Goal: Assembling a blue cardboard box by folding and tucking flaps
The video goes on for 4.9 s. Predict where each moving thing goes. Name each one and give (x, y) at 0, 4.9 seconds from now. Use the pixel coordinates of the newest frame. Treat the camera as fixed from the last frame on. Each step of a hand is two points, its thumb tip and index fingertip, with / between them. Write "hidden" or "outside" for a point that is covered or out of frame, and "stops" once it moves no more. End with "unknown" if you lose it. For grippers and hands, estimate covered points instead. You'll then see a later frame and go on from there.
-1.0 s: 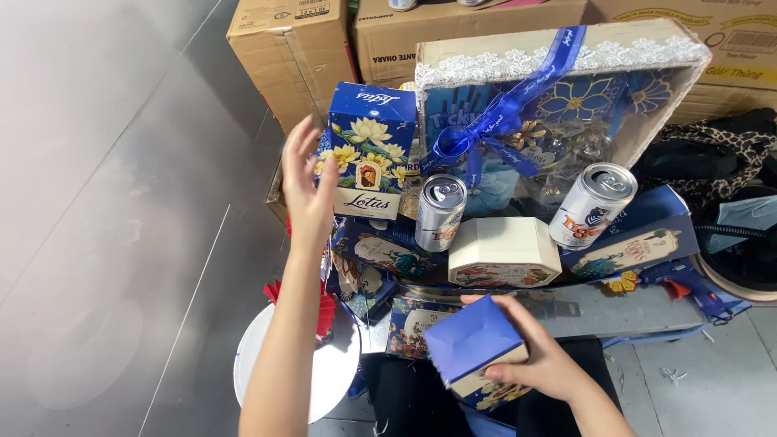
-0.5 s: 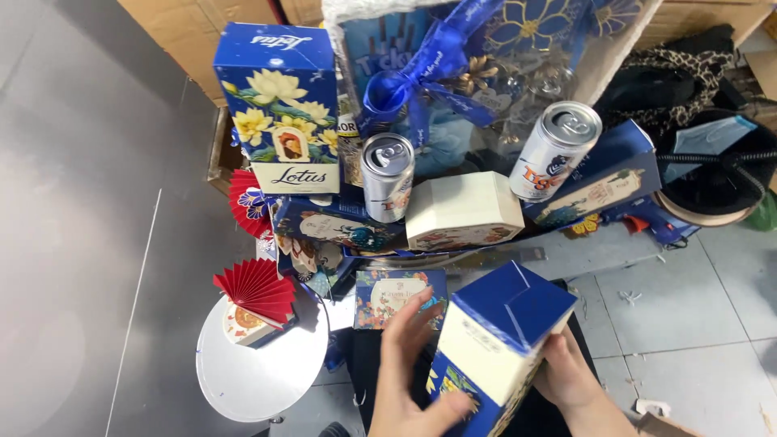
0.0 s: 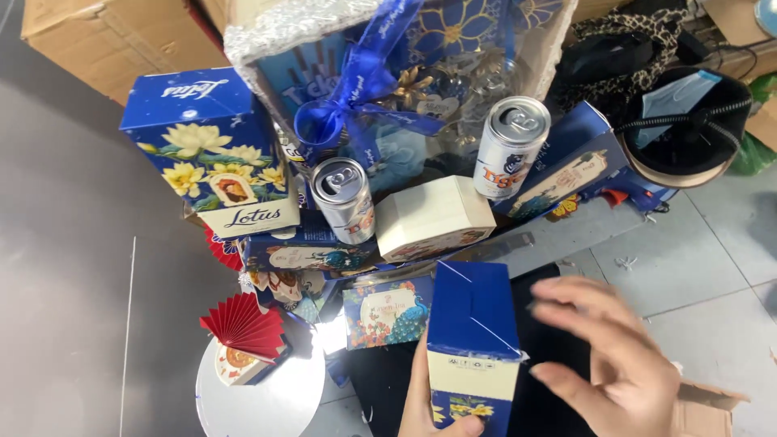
blue and cream Lotus cardboard box: (474, 352) (517, 380)
right hand: (537, 360)/(540, 304) (587, 431)/outside

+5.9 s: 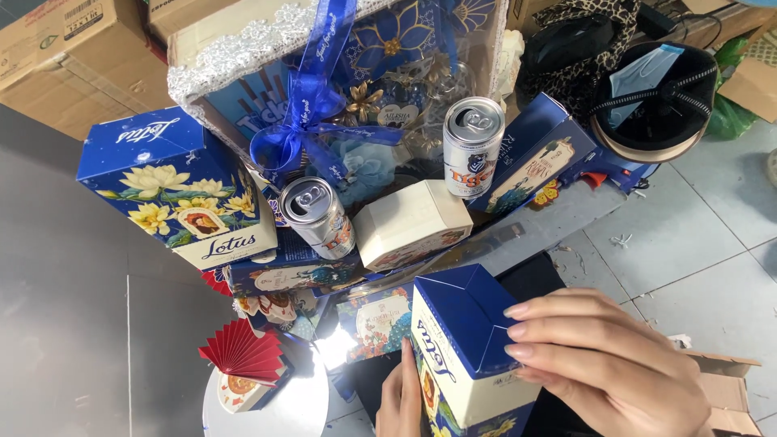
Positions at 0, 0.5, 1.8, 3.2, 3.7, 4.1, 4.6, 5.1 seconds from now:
blue and cream Lotus cardboard box: (471, 362) (476, 362) (497, 368) (517, 377) (518, 376) (513, 375) (513, 373) (524, 377)
left hand: (466, 402)/(406, 345) (478, 404)/(412, 343) (491, 417)/(434, 339) (505, 410)/(469, 346) (502, 414)/(466, 350) (500, 412)/(461, 346) (500, 407)/(459, 344) (496, 427)/(469, 352)
right hand: (524, 375)/(517, 352) (508, 365)/(510, 343) (505, 353)/(502, 304) (486, 354)/(509, 316) (478, 362)/(518, 327) (478, 356)/(535, 333) (481, 342)/(537, 336) (515, 357)/(514, 321)

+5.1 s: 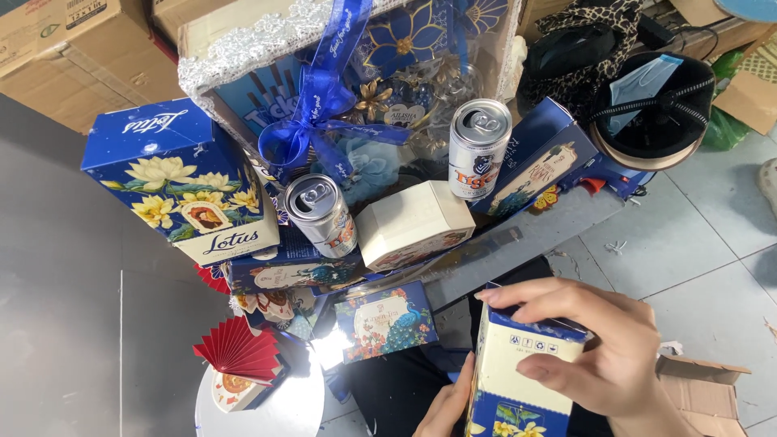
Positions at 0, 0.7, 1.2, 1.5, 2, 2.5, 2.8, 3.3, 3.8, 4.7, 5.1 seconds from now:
blue and cream Lotus cardboard box: (524, 379) (520, 377) (471, 351) (459, 350) (487, 362) (513, 374) (515, 373) (501, 371) (479, 357) (483, 351) (483, 318)
left hand: (494, 429)/(467, 354) (479, 409)/(459, 349) (478, 390)/(410, 324) (468, 388)/(398, 325) (467, 388)/(435, 333) (468, 402)/(461, 350) (467, 398)/(466, 350) (457, 408)/(468, 374) (458, 390)/(424, 333) (469, 400)/(429, 332) (457, 363)/(421, 318)
right hand: (521, 357)/(519, 321) (606, 346)/(541, 344) (488, 307)/(515, 289) (486, 287)/(509, 293) (506, 299)/(533, 304) (520, 311)/(555, 325) (521, 304)/(548, 324) (606, 244)/(613, 280) (520, 304)/(515, 289) (512, 306)/(504, 259) (497, 348)/(519, 228)

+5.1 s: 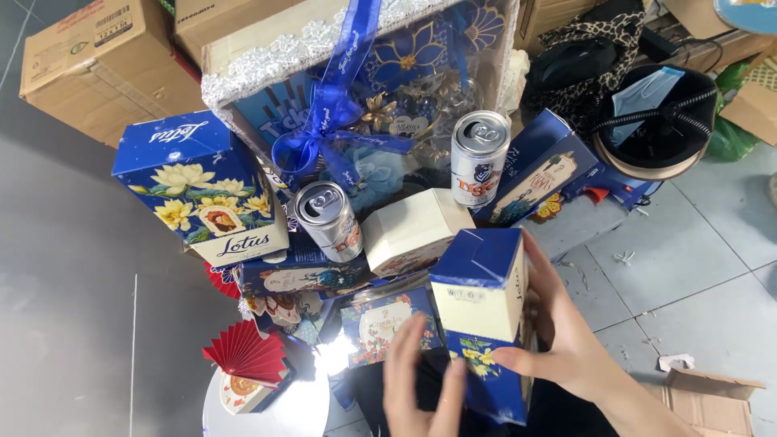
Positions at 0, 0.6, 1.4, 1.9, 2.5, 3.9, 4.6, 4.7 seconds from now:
blue and cream Lotus cardboard box: (483, 318) (492, 307) (483, 318) (475, 331) stops
left hand: (458, 361)/(424, 318) (477, 368)/(434, 323) (467, 362)/(414, 350) (461, 378)/(400, 396) (460, 371)/(406, 398) (447, 344)/(429, 374) (432, 345)/(402, 404) (431, 344)/(402, 406)
right hand: (496, 347)/(519, 232) (485, 370)/(551, 245) (476, 386)/(542, 261) (480, 398)/(522, 262) (479, 393)/(536, 271) (478, 391)/(531, 262) (472, 387)/(528, 259) (472, 391)/(528, 263)

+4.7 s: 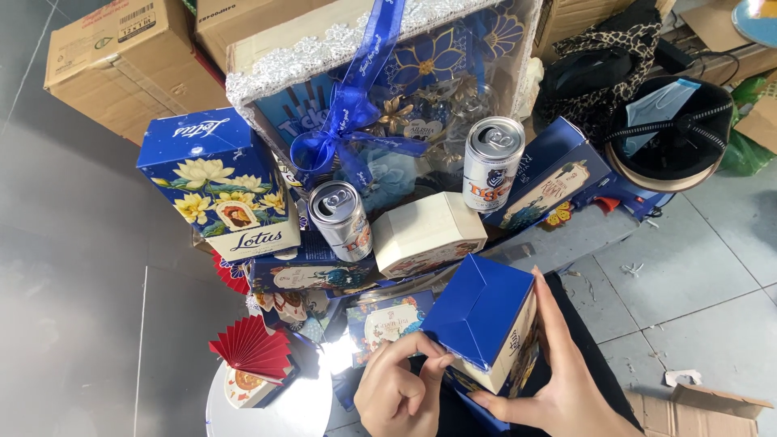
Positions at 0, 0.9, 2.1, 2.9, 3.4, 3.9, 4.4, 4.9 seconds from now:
left hand: (440, 346)/(410, 406) (460, 360)/(424, 377) (472, 364)/(416, 389) (424, 336)/(442, 348) (418, 325)/(428, 364) (416, 332)/(423, 379) (422, 338)/(439, 367) (447, 340)/(453, 371)
right hand: (478, 395)/(539, 270) (479, 388)/(555, 275) (475, 391)/(551, 276) (469, 377)/(548, 279) (474, 380)/(528, 285) (470, 389)/(525, 282) (473, 387)/(537, 278) (489, 385)/(548, 273)

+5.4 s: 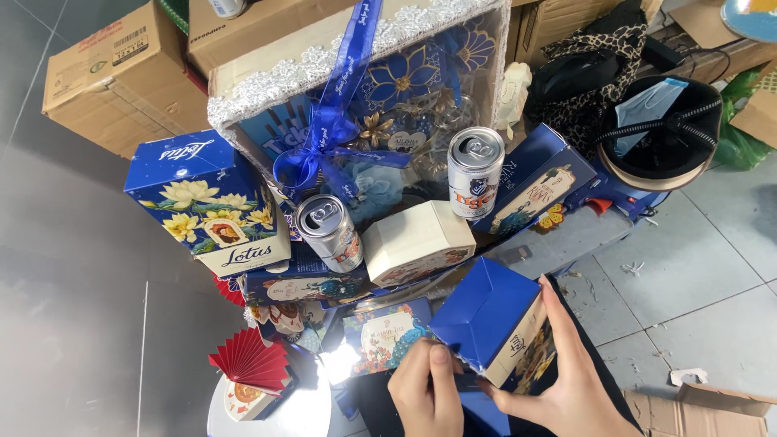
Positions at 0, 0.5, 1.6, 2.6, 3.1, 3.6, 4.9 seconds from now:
blue and cream Lotus cardboard box: (494, 329) (497, 330) (524, 310) (515, 318) stops
left hand: (436, 348)/(454, 374) (445, 345)/(459, 393) (478, 371)/(473, 370) (480, 350)/(453, 357) (483, 352)/(455, 362) (491, 351)/(451, 358) (465, 344)/(480, 387)
right hand: (490, 392)/(547, 282) (495, 387)/(559, 298) (512, 375)/(589, 267) (501, 384)/(579, 275) (501, 382)/(579, 274) (501, 384)/(576, 277) (510, 373)/(589, 303)

